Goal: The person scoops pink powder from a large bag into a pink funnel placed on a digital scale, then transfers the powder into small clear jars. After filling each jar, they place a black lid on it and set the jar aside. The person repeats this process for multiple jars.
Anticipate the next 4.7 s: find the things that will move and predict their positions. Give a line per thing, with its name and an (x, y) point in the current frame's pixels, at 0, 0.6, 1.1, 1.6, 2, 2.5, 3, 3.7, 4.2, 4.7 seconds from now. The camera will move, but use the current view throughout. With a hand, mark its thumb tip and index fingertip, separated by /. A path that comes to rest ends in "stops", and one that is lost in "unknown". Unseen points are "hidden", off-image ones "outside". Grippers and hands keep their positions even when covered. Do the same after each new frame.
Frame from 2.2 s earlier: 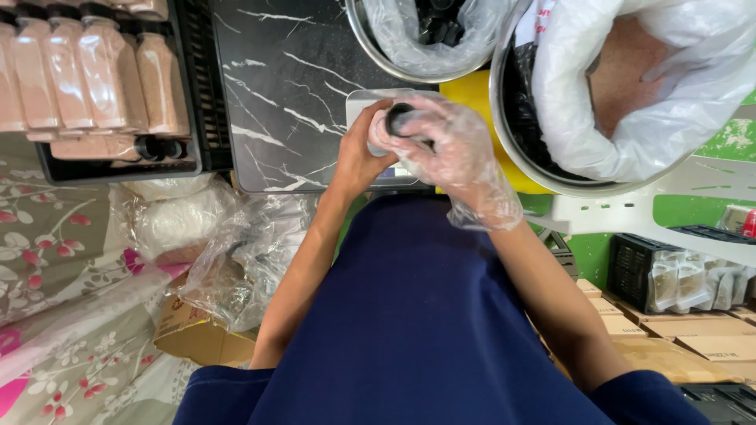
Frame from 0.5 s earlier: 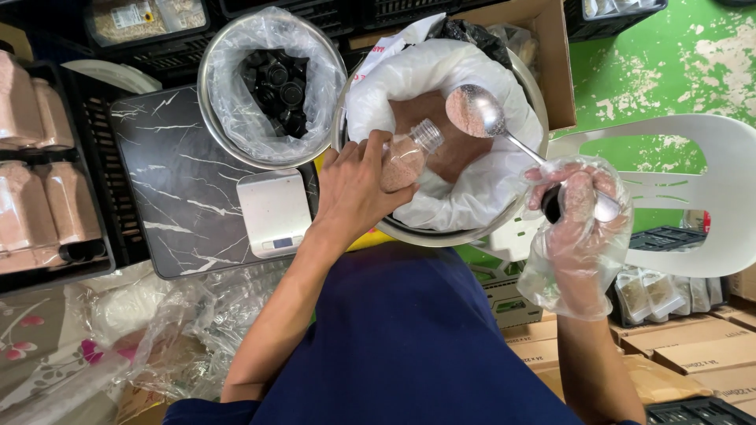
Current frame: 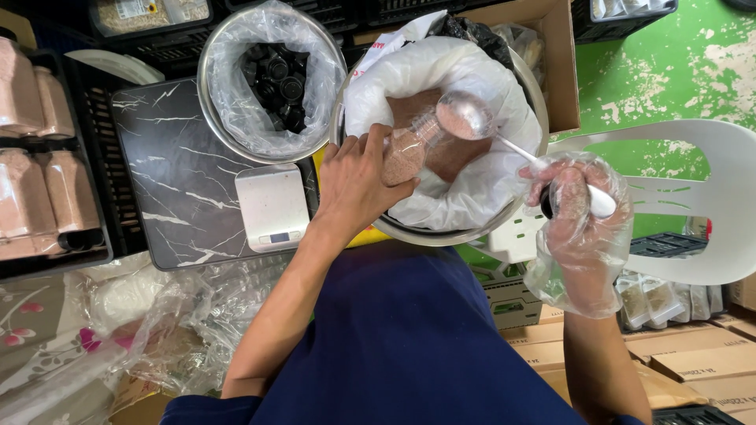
clear jar of pink powder: (408, 151) (404, 155) (298, 204) (262, 200) (258, 200) (209, 211) (209, 211) (244, 205) (260, 208) (294, 206)
black jar lid: (549, 201) (528, 184) (375, 196) (215, 212) (214, 209) (214, 209) (214, 209) (227, 207) (533, 189) hidden
metal spoon: (514, 148) (478, 149) (443, 165) (400, 186) (400, 186) (400, 186) (400, 186) (400, 186) (474, 162) (447, 163)
left hand: (413, 183)/(385, 138) (408, 186)/(383, 140) (325, 220)/(286, 180) (279, 211)/(252, 188) (270, 225)/(233, 174) (157, 243)/(161, 239) (292, 344)/(292, 340) (286, 222)/(249, 172) (301, 223)/(271, 179) (339, 222)/(302, 176)
right hand: (568, 165)/(544, 184) (499, 165)/(487, 162) (370, 200)/(384, 143) (199, 226)/(201, 184) (231, 234)/(237, 168) (294, 210)/(319, 163) (308, 215)/(343, 145) (223, 221)/(205, 202) (508, 183)/(525, 186) (471, 173)/(479, 163)

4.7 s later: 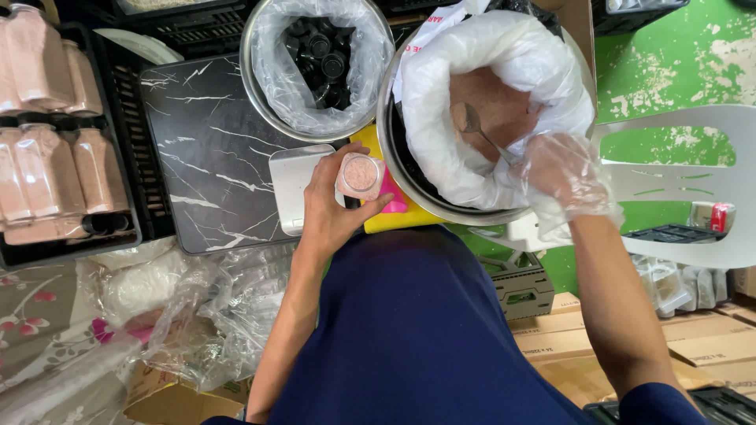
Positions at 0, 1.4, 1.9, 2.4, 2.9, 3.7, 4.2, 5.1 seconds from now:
clear jar of pink powder: (358, 176) (451, 133) (455, 135) (470, 129) (445, 135) (288, 188) stops
black jar lid: hidden (595, 167) (633, 179) (615, 182) (598, 154) (288, 188) stops
metal spoon: (490, 142) (555, 136) (592, 130) (582, 133) (507, 127) stops
left hand: (393, 196)/(359, 148) (457, 165)/(428, 114) (455, 165)/(430, 116) (464, 163)/(441, 114) (449, 171)/(429, 112) (323, 193)/(299, 162) (300, 219)/(259, 158) (356, 304)/(351, 307)
right hand: (515, 152)/(521, 143) (604, 135)/(571, 156) (675, 144)/(639, 159) (650, 154)/(624, 163) (571, 137)/(593, 115) (269, 207)/(255, 171) (299, 211)/(308, 138) (364, 182)/(379, 133)

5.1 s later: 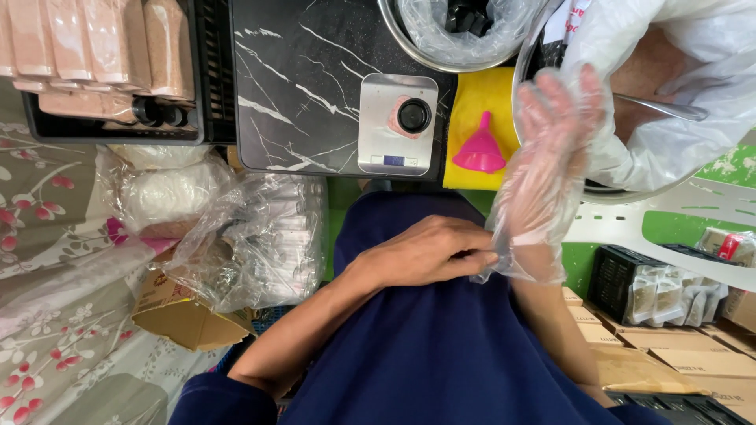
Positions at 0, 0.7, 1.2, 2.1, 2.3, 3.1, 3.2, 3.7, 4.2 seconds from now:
clear jar of pink powder: (406, 118) (398, 130) (420, 127) (565, 119) (603, 102) (625, 91) (627, 92) (622, 91) (534, 110)
black jar lid: (413, 114) (408, 123) (510, 132) (656, 144) (674, 144) outside outside (748, 128) (628, 83)
metal spoon: (652, 105) (652, 105) (652, 105) (653, 114) (667, 115) outside outside (719, 88) (661, 94)
left hand: (493, 258)/(474, 261) (417, 149)/(398, 90) (437, 154)/(418, 97) (548, 152)/(549, 83) (568, 141)/(580, 72) (573, 130)/(578, 68) (575, 129)/(579, 68) (576, 132)/(572, 70) (513, 145)/(509, 81)
right hand: (581, 123)/(582, 72) (390, 134)/(393, 99) (645, 124)/(651, 136) (706, 112)/(667, 118) (727, 112)/(684, 122) outside outside outside (625, 97)/(629, 63)

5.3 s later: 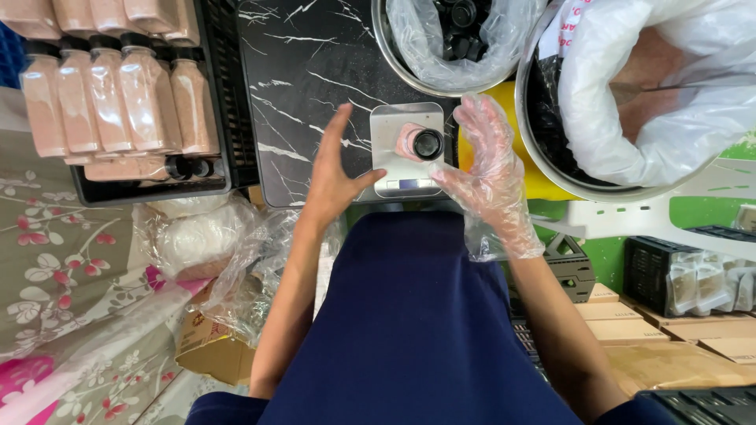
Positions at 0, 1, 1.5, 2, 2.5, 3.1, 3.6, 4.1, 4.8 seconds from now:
clear jar of pink powder: (416, 143) (416, 143) (405, 149) (485, 158) (592, 243) (632, 274) (661, 335) (628, 208) (526, 229)
black jar lid: (426, 144) (426, 144) (421, 148) (535, 146) hidden hidden (640, 248) (603, 213) (557, 171)
left hand: (384, 173)/(350, 103) (507, 265)/(491, 267) (432, 167)/(400, 117) (495, 184)/(482, 132) (571, 252)/(563, 209) (593, 279)/(590, 239) (594, 306)/(592, 277) (590, 218)/(551, 166) (524, 251)/(506, 204)
right hand: (429, 168)/(483, 101) (582, 144)/(579, 96) (410, 156)/(412, 130) (504, 188)/(515, 115) (581, 210)/(587, 191) (617, 216)/(595, 191) (650, 267)/(677, 278) (621, 147)/(610, 159) (550, 173)/(532, 168)

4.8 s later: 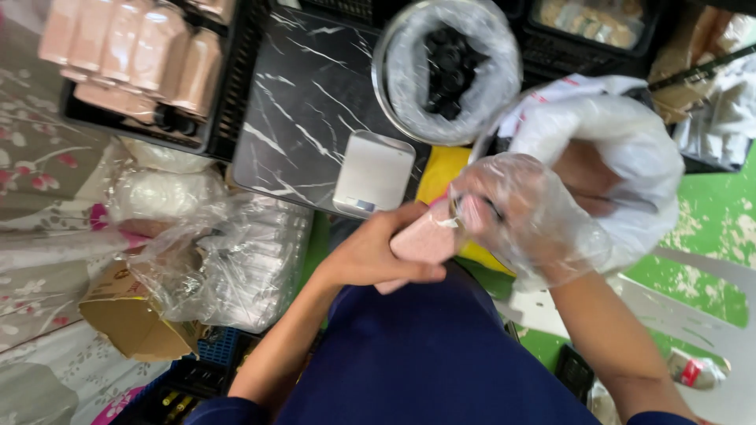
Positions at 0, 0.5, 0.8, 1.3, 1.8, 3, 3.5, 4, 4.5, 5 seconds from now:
clear jar of pink powder: (424, 242) (170, 8) outside hidden hidden hidden hidden hidden hidden hidden
black jar lid: (469, 208) outside hidden hidden hidden hidden hidden hidden hidden hidden
empty clear jar: hidden hidden hidden hidden hidden hidden hidden (130, 311) (268, 87) (300, 72)
pair of empty clear jars: hidden hidden hidden hidden hidden hidden hidden (210, 240) (330, 26) (315, 20)
clear plastic bag of empty jars: (230, 260) (230, 260) (230, 260) (230, 260) (230, 260) (265, 248) (272, 251) (210, 248) stops
left hand: (434, 282)/(436, 239) (221, 47)/(194, 25) outside (166, 51)/(149, 47) (324, 270)/(323, 266) (243, 231)/(242, 233) (269, 236)/(255, 241) (171, 296)/(133, 296) (273, 110)/(258, 58) (315, 87)/(289, 32)
right hand: (459, 204)/(453, 202) (346, 128)/(339, 123) (337, 138)/(333, 142) (323, 136)/(318, 140) (320, 231)/(320, 237) (280, 211)/(276, 208) (282, 227)/(282, 208) (199, 268)/(192, 217) (310, 38)/(340, 25) (309, 32)/(306, 13)

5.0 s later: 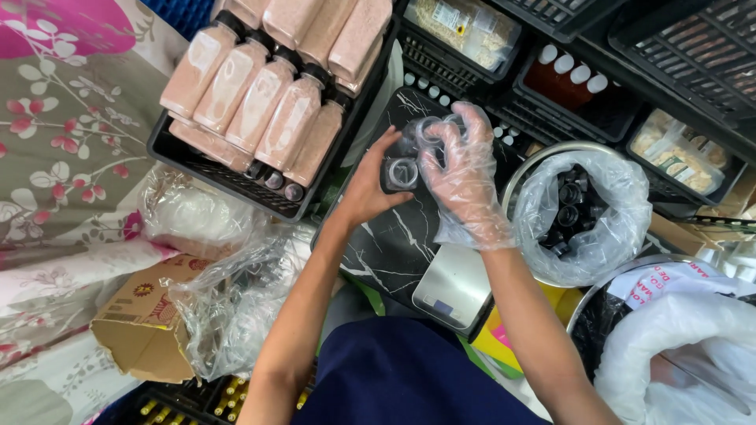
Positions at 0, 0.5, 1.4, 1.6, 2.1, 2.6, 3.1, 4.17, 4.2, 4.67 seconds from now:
pair of empty clear jars: (435, 136) (434, 133) (417, 139) stops
empty clear jar: hidden hidden hidden hidden hidden hidden (244, 309) (391, 193) stops
empty clear jar: hidden hidden hidden hidden hidden hidden (252, 317) (427, 199) stops
clear plastic bag of empty jars: (242, 301) (242, 301) (242, 301) (242, 301) (269, 285) (289, 276) (256, 290) stops
left hand: (412, 194)/(402, 135) (415, 193)/(403, 124) (303, 288)/(275, 261) (231, 321)/(220, 314) (277, 304)/(283, 304) (265, 302)/(234, 312) (257, 313)/(231, 302) (382, 229)/(338, 189) (364, 236)/(319, 203) (278, 301)/(266, 296)
right hand: (428, 149)/(434, 136) (461, 142)/(446, 115) (441, 174)/(464, 123) (482, 183)/(494, 161) (258, 287)/(257, 275) (262, 296)/(269, 277) (255, 335)/(243, 307) (411, 234)/(459, 196) (413, 242)/(460, 206) (258, 324)/(252, 313)

